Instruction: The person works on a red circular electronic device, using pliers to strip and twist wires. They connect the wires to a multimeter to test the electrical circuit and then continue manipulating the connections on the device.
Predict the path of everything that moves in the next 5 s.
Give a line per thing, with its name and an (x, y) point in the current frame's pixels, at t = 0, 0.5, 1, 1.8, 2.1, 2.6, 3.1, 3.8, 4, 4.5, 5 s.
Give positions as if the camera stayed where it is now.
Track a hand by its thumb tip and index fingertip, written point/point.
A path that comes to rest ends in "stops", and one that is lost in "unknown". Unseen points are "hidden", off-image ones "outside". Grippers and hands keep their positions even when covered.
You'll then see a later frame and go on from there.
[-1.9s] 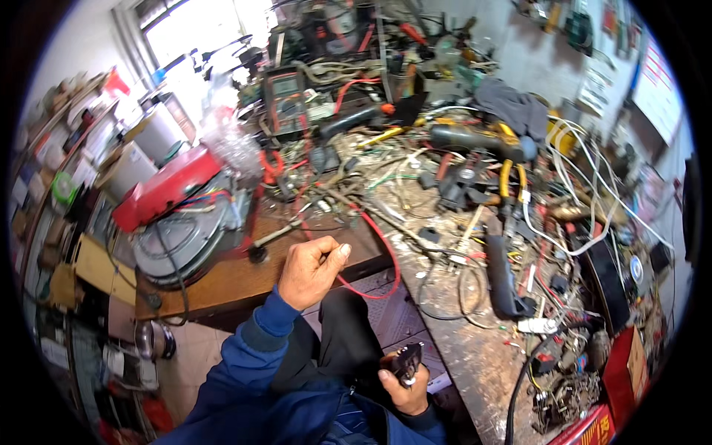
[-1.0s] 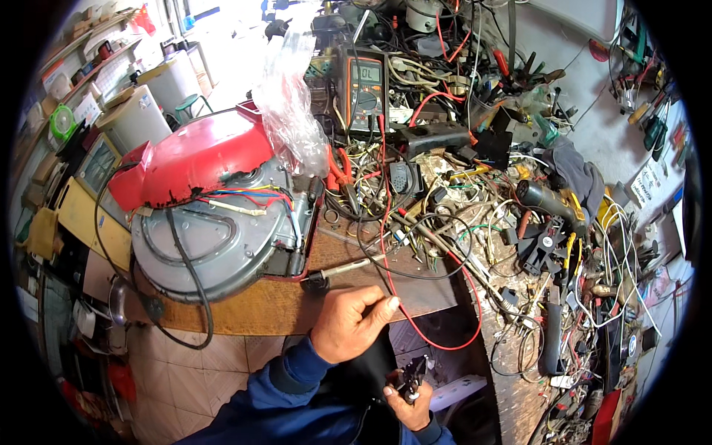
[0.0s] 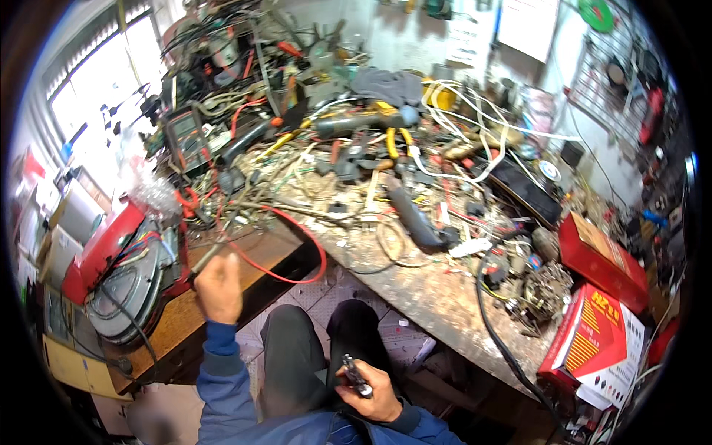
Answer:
wire stripping pliers with grey handles: (356, 376) (386, 397) (336, 384) (419, 286) (449, 296) (444, 308) (448, 292) (312, 255) (309, 235) (321, 234) (315, 230)
long white insulating sleeve: (332, 106) (332, 106) (332, 106) (332, 106) (332, 106) (341, 105) (346, 92) (288, 166) (286, 163) (313, 174) (334, 177)
left hand: (230, 256)/(232, 277) (229, 246)/(227, 265) (237, 202)/(232, 220) (387, 156)/(398, 151) (323, 94)/(324, 90) (318, 119)/(316, 115) (330, 96)/(319, 100) (262, 181)/(261, 171) (265, 177)/(264, 168) (280, 190)/(277, 180) (283, 196)/(283, 187)
right hand: (335, 388)/(340, 374) (367, 406)/(374, 392) (362, 391)/(370, 364) (386, 298)/(402, 283) (405, 307)/(413, 295) (394, 318)/(414, 288) (401, 309)/(408, 297) (299, 287)/(303, 287) (297, 271)/(297, 277) (305, 261)/(311, 274) (299, 259)/(300, 266)

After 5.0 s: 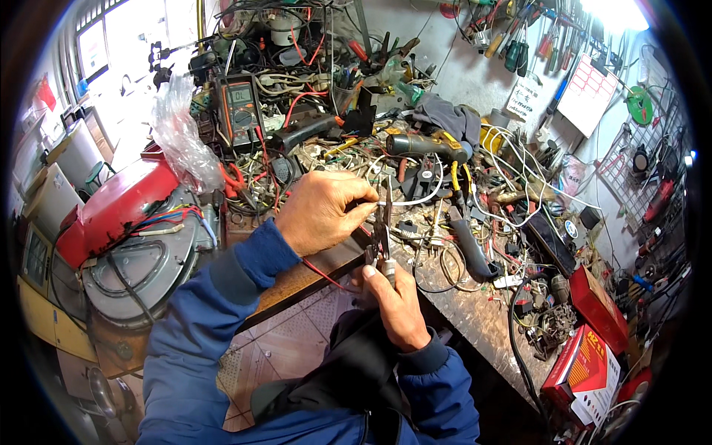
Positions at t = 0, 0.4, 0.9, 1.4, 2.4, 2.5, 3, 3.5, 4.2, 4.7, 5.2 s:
wire stripping pliers with grey handles: (382, 243) (387, 239) (386, 240) (413, 217) (310, 194) stops
long white insulating sleeve: (423, 199) (424, 202) (423, 203) (404, 192) (371, 206) stops
short white sleeve piece: hidden hidden hidden hidden (185, 283) (183, 273) (215, 194) (207, 209) (196, 207) (197, 206) (225, 206)
thin red appliance wire: (185, 212) (185, 212) (185, 212) (185, 212) (185, 212) (185, 212) (197, 210) (200, 211) (198, 206) (201, 206) (205, 210)
left hand: (370, 206)/(373, 197) (371, 209)/(375, 201) (371, 213)/(374, 205) (389, 199)/(379, 196) (195, 280)/(204, 281) (191, 271)/(198, 274) (200, 215)/(200, 206) (201, 214)/(202, 212) (195, 207)/(196, 204) (194, 201)/(193, 202) (194, 206)/(195, 197)
right hand: (367, 269)/(359, 274) (375, 262)/(363, 268) (372, 259)/(368, 271) (400, 244)/(393, 238) (207, 288)/(202, 271) (204, 277)/(199, 263) (229, 192)/(224, 192) (207, 219)/(208, 216) (207, 213)/(209, 215) (207, 209)/(209, 213) (241, 206)/(243, 207)

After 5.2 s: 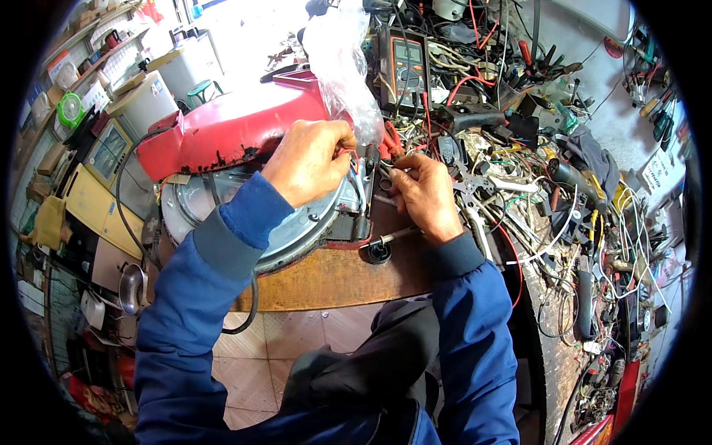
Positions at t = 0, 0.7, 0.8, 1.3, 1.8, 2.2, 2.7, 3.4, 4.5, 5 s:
wire stripping pliers with grey handles: (473, 189) (473, 189) (473, 189) (495, 180) (423, 206) (365, 211) (359, 205) (357, 207) (366, 205) (443, 188)
short white sleeve piece: (387, 169) (390, 209) stops
left hand: (343, 154)/(345, 145) (346, 160)/(347, 153) (344, 166)/(344, 158) (344, 165)/(343, 156) (339, 163)/(338, 154) (344, 167)/(343, 159) (336, 166)/(342, 161) (335, 174)/(342, 168) (334, 170)/(339, 165) (330, 132)/(329, 121)
right hand: (393, 172)/(392, 174) (470, 245)/(501, 176) (473, 245)/(502, 170) (509, 214)/(516, 173) (436, 245)/(404, 237) (381, 242)/(347, 247) (378, 227)/(343, 239) (368, 228)/(349, 241) (378, 222)/(360, 238) (431, 216)/(443, 211)

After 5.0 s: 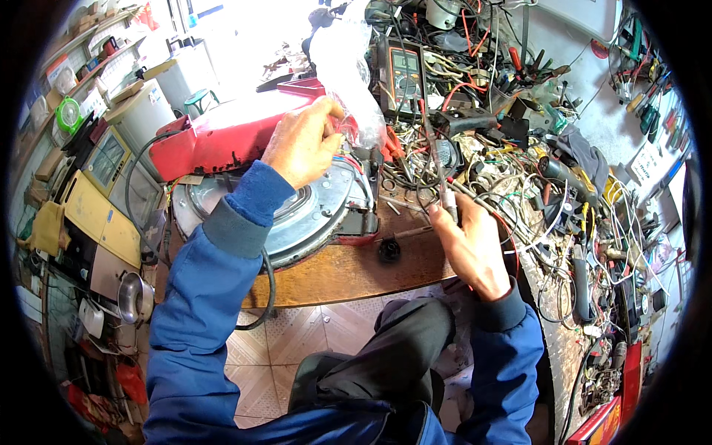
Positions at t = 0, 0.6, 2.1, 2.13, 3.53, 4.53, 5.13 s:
wire stripping pliers with grey handles: (443, 184) (459, 157) (481, 164) stops
round black plastic part: (388, 251) (388, 251) (388, 251) (388, 251) (299, 175) hidden hidden
left hand: (337, 137)/(335, 126) (344, 168)/(347, 160) (359, 168)/(360, 166) (359, 168)/(361, 165) (402, 158)/(401, 158) (357, 166)/(363, 162) (361, 173)/(354, 157)
right hand: (432, 211)/(442, 207) (463, 183)/(490, 167) (421, 241)/(426, 238) (420, 241)/(425, 238) (308, 207)/(298, 163) (155, 288)/(153, 264) (360, 242)/(366, 250)

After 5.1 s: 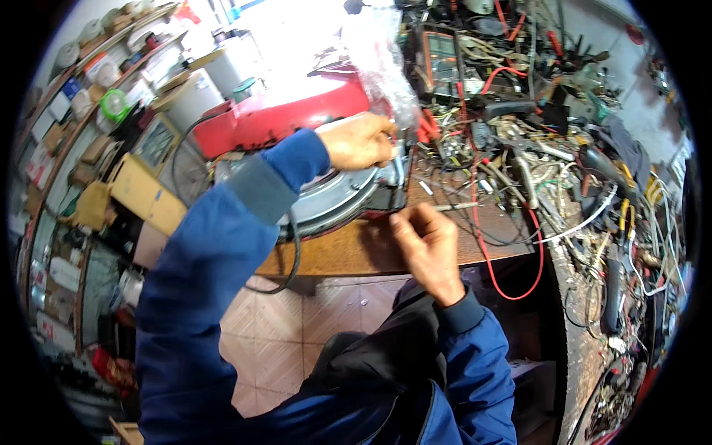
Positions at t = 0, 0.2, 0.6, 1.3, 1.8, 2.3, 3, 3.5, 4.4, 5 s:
short white sleeve piece: (426, 188) (426, 188) (426, 188) (426, 188) (427, 162) (427, 136) (415, 140) (415, 141) (413, 142) hidden
thin red appliance wire: hidden hidden (388, 148) (394, 146) (399, 147) (405, 145) stops
right hand: (391, 219)/(396, 227) (396, 215)/(399, 225) (390, 219)/(396, 228) (392, 239)/(400, 238) (432, 190)/(436, 189) (429, 139)/(425, 131) (425, 136)/(424, 134) (426, 137)/(425, 133) (421, 139)/(421, 136) (416, 138)/(421, 145)

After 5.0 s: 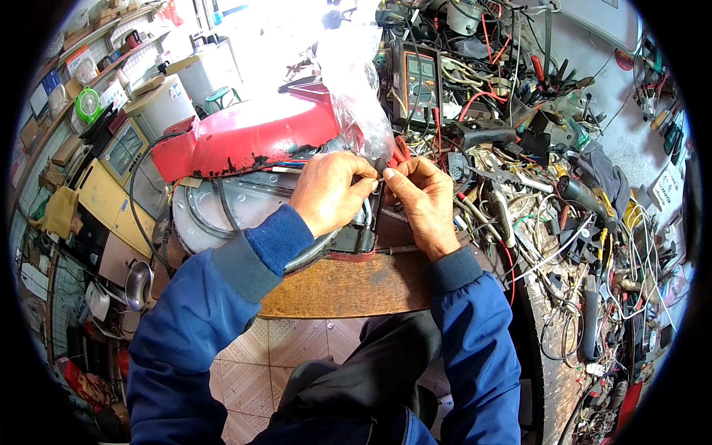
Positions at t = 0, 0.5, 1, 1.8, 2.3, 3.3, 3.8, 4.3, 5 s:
thin red appliance wire: (377, 179) (367, 176) (358, 184) (361, 183) (365, 184) (359, 180) stops
left hand: (372, 184)/(370, 175) (354, 186)/(362, 170) (350, 189)/(348, 176) (364, 201)/(352, 189) (363, 206)/(353, 188) (357, 191)/(356, 173) stops
right hand: (386, 171)/(391, 179) (369, 179)/(369, 182) (372, 173)/(373, 185) (364, 173)/(368, 185) (374, 171)/(371, 168) (372, 170)/(372, 171) (367, 176)/(373, 181) (365, 176)/(372, 184) (367, 181)/(378, 192)

